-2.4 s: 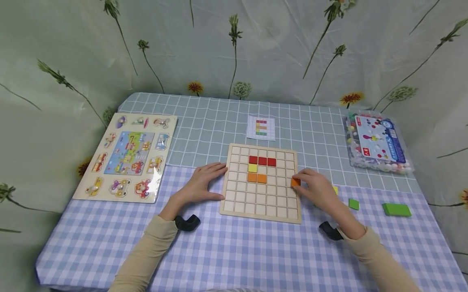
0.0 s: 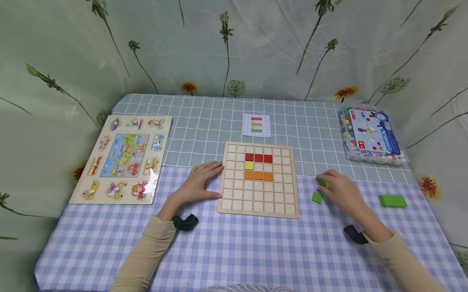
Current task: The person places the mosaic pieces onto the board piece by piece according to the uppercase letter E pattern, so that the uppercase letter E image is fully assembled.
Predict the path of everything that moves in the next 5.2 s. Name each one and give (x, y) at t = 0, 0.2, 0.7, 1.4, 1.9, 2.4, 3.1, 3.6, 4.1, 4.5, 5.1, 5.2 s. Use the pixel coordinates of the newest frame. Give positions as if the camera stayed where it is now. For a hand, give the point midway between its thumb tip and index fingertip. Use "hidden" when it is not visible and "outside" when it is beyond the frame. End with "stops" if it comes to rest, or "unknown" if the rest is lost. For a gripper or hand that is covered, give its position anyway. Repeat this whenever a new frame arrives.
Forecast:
yellow square tile: (329, 185) (330, 184) (330, 184) (320, 183) (292, 180) (267, 182) (250, 185) stops
right hand: (316, 183) (323, 184) (327, 185) (318, 185) (291, 181) (264, 184) (246, 188) (243, 186) (261, 181) (283, 177) (317, 178) (320, 177)

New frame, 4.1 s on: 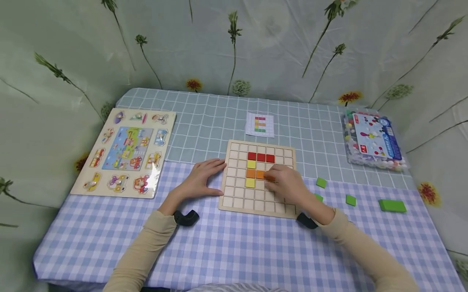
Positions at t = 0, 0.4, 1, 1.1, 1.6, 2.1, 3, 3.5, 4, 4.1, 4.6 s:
green square tile: (321, 182) (321, 182) (321, 182) (321, 182) (322, 182) (321, 182) (291, 185) (268, 189) (256, 193) (254, 193) (250, 192)
right hand: (263, 180) (285, 177) (319, 179) (322, 179) (323, 183) (321, 185) (291, 187) (266, 191) (253, 194) (252, 195) (246, 195)

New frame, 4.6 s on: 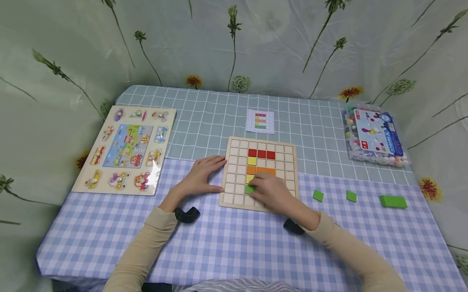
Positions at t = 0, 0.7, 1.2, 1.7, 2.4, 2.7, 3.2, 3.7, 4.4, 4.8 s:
green square tile: (318, 195) (318, 195) (318, 195) (319, 194) (315, 192) (302, 189) (282, 187) (268, 189) (260, 191) (260, 192)
right hand: (247, 192) (274, 188) (306, 191) (316, 194) (313, 194) (300, 191) (280, 189) (265, 191) (257, 195) (262, 192)

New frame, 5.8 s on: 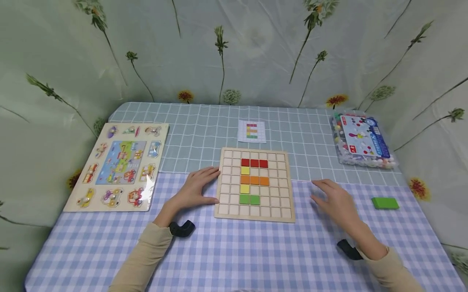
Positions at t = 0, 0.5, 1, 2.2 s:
green square tile: (344, 199) (345, 199) (345, 199) (293, 195)
right hand: (311, 191) (339, 198) (343, 203) (294, 196)

